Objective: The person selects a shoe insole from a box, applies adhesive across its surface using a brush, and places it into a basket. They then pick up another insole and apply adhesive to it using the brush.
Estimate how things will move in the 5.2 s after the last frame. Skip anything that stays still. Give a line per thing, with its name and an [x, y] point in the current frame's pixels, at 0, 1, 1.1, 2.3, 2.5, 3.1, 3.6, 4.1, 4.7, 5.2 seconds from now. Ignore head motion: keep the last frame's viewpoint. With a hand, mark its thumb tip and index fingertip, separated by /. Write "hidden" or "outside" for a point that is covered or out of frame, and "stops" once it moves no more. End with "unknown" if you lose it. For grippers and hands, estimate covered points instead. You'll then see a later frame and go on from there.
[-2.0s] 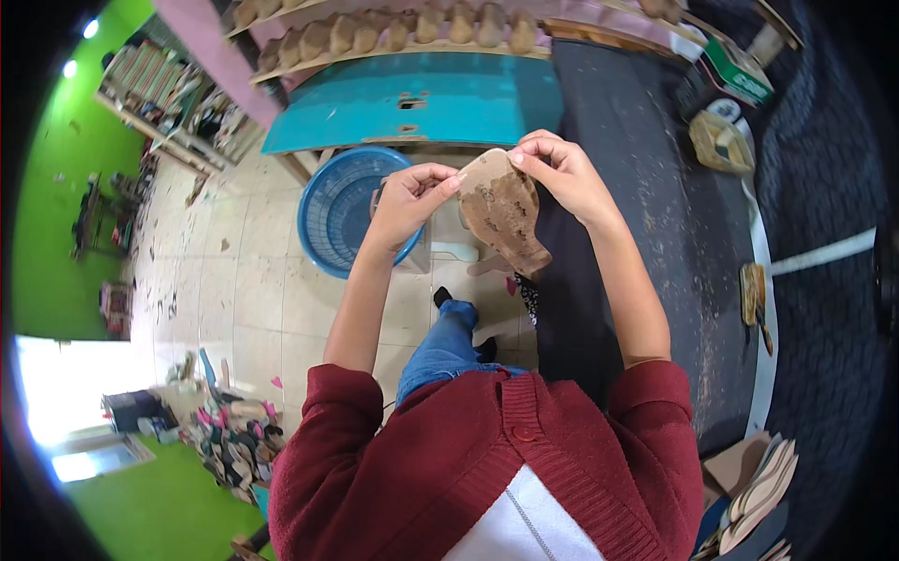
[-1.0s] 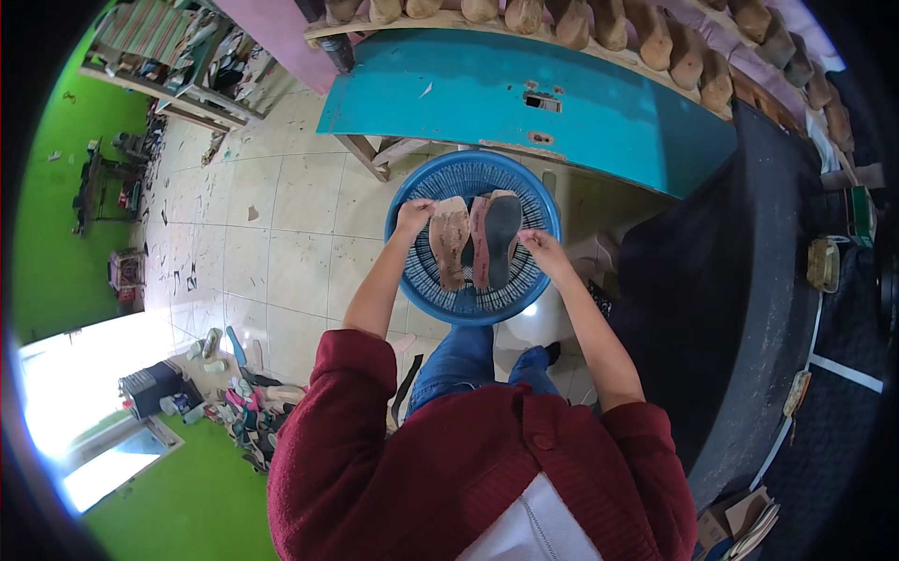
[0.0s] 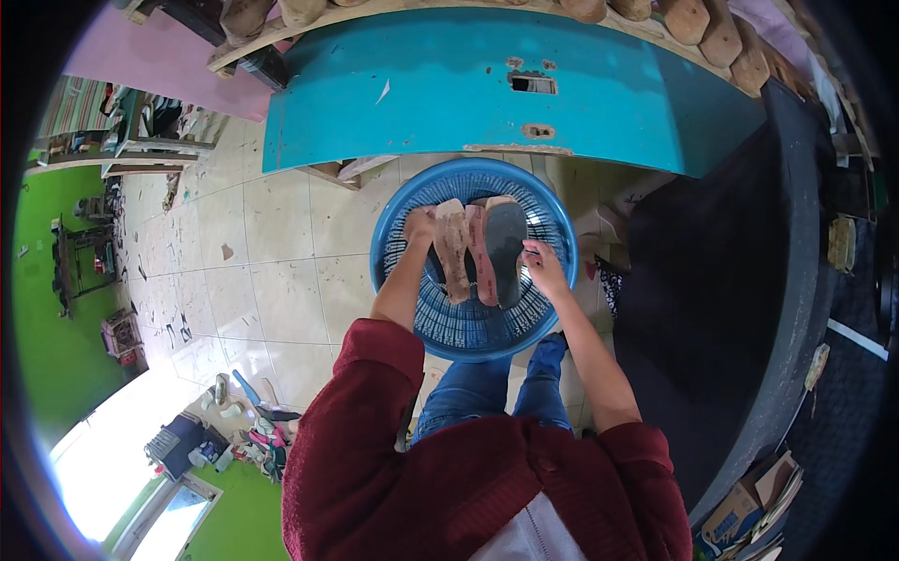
brown glue-stained insole: [451, 248] [475, 267] [475, 267] hidden hidden hidden hidden hidden hidden hidden
left hand: [432, 207]/[431, 209] [595, 289]/[598, 268] [674, 316]/[679, 296] [787, 482]/[794, 477] [803, 472]/[808, 465] [801, 475]/[803, 467] [805, 478]/[804, 474] [804, 474]/[810, 468] [797, 481]/[805, 467] [799, 487]/[804, 477]
right hand: [523, 252]/[524, 242] [629, 331]/[637, 312] [684, 361]/[695, 347] [743, 532]/[747, 535] [752, 532]/[754, 539] [761, 522]/[759, 533] [763, 523]/[759, 532] [763, 525]/[758, 530] [761, 532]/[756, 535] [748, 547]/[746, 546]

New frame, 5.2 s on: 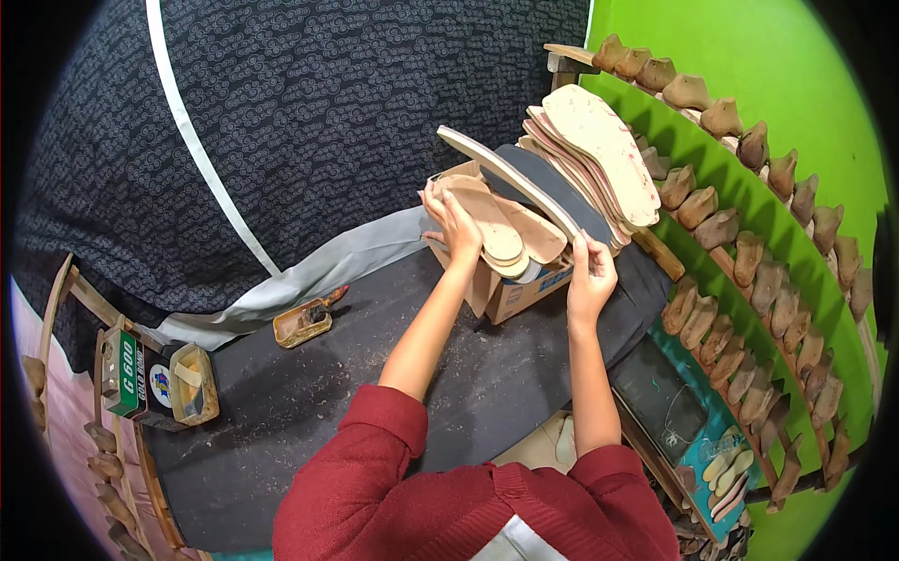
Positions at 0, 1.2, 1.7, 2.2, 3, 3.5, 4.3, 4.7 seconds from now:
light beige insole: [514, 177] [410, 306] [348, 415] [346, 417] [339, 421] [336, 422] [338, 425] [349, 410]
glue brush with black-wrapped handle: [320, 307] [320, 307] [320, 307] [320, 307] [296, 302] [288, 309] [339, 309] [364, 350]
left hand: [443, 194]/[430, 184] [318, 311]/[323, 290] [301, 441]/[297, 434] [298, 438]/[299, 430] [295, 437]/[301, 429] [289, 435]/[300, 427] [295, 434]/[297, 424] [302, 412]/[301, 403]
right hand: [579, 241]/[579, 239] [499, 341]/[507, 322] [428, 395]/[421, 390] [373, 312]/[373, 296] [293, 281]/[296, 278] [285, 291]/[284, 284] [373, 284]/[365, 290] [405, 319]/[391, 324]

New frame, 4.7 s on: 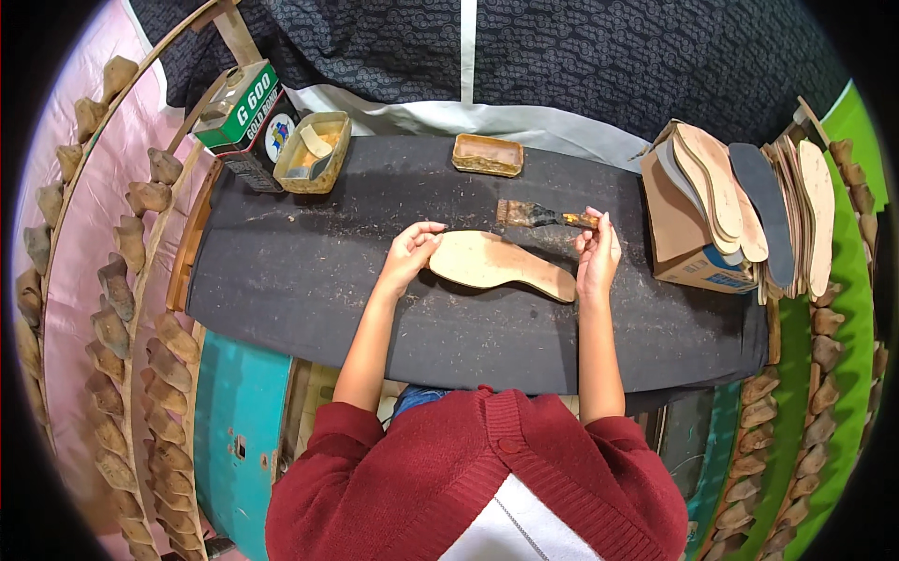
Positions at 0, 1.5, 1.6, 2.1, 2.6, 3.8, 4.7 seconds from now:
glue brush with black-wrapped handle: [546, 217] [544, 244] [550, 246] [499, 246] [546, 250] [510, 246] [506, 246]
right hand: [610, 216]/[590, 211] [596, 232]/[586, 228] [603, 232]/[592, 229] [557, 241]/[546, 234] [599, 236]/[589, 233] [570, 243]/[558, 236] [567, 244]/[553, 238]

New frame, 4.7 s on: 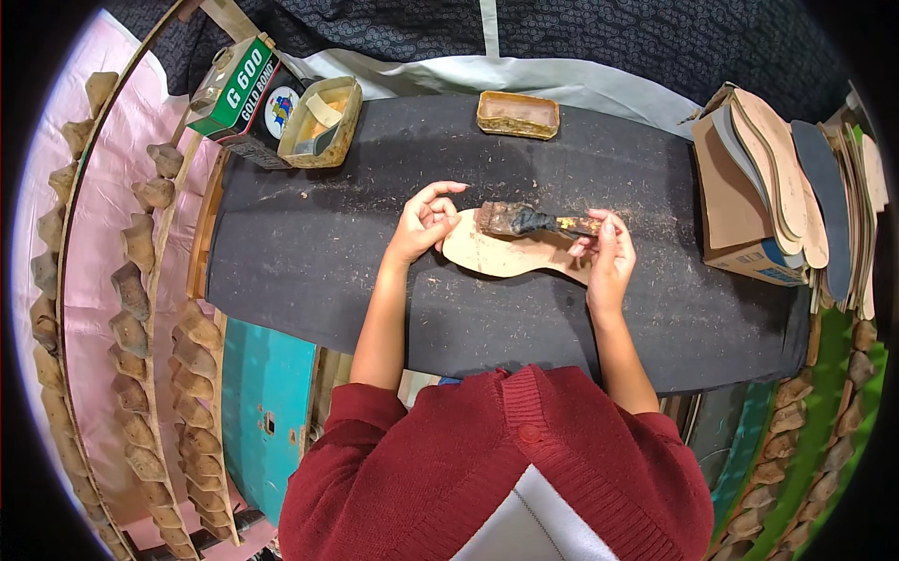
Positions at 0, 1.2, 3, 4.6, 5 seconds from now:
glue brush with black-wrapped handle: [538, 222] [573, 238] [556, 84] [554, 237] [572, 244]
left hand: [456, 219]/[461, 188] [456, 221]/[461, 194] [459, 212]/[469, 206] unknown
right hand: [609, 223]/[592, 214] [641, 220]/[628, 218] [579, 50]/[575, 55] [629, 239]/[614, 228] [642, 238]/[628, 230]

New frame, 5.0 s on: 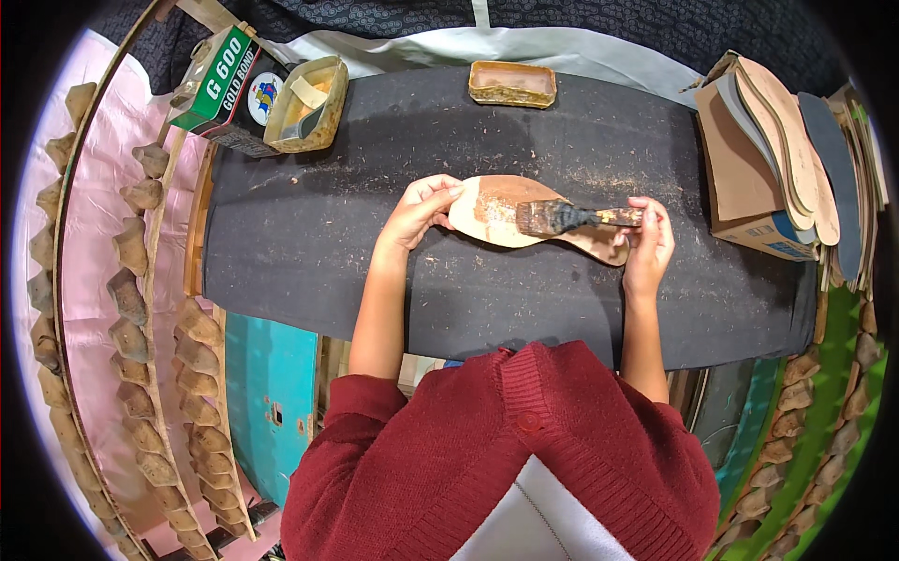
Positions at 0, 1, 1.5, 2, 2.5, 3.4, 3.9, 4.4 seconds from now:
glue brush with black-wrapped handle: [576, 217] [546, 224] [556, 229] [587, 228] [574, 225] [541, 231] [588, 227] [590, 234]
right hand: [650, 210]/[634, 201] [625, 217]/[611, 210] [636, 221]/[618, 214] [665, 220]/[647, 214] [642, 215]/[630, 211] [618, 219]/[603, 213] [657, 219]/[644, 216] [660, 216]/[647, 213]

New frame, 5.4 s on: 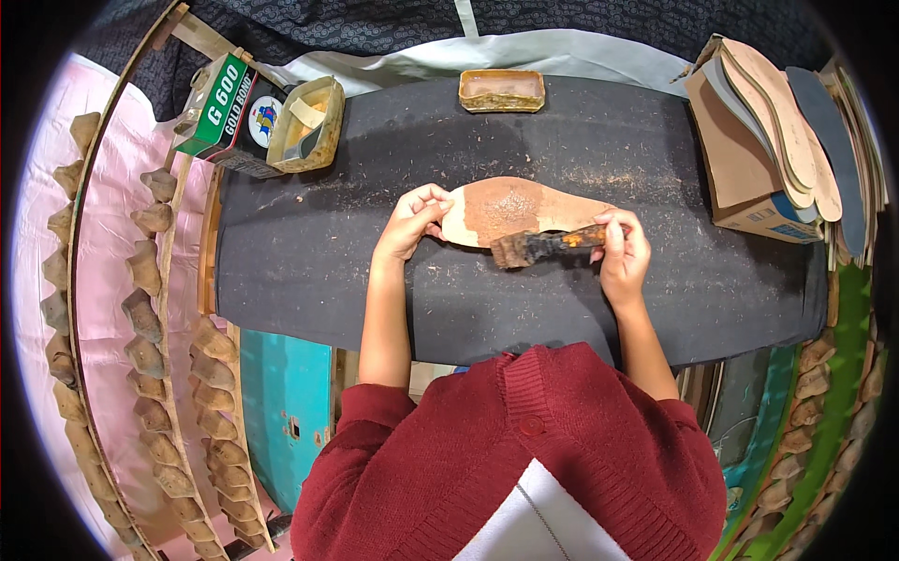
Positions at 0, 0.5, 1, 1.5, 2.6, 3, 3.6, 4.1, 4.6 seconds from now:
light beige insole: [527, 212] [525, 211] [526, 208] [507, 191] [503, 191] [505, 191] [499, 213] stops
glue brush with black-wrapped handle: [548, 244] [551, 236] [583, 220] [585, 201] [543, 68] [584, 117] [564, 235] [554, 233] [543, 237]
left hand: [448, 201]/[448, 202] [448, 201]/[448, 202] [445, 197]/[450, 197] [423, 181]/[435, 180] [420, 174]/[434, 176] [423, 173]/[436, 174] [423, 179]/[436, 181] [416, 175]/[433, 181] [423, 179]/[439, 195]
right hand: [610, 224]/[599, 220] [617, 215]/[604, 210] [652, 201]/[637, 199] [652, 176]/[637, 172] [590, 35]/[584, 44] [661, 109]/[635, 104] [643, 236]/[622, 222] [593, 248]/[600, 222] [572, 247]/[585, 233]

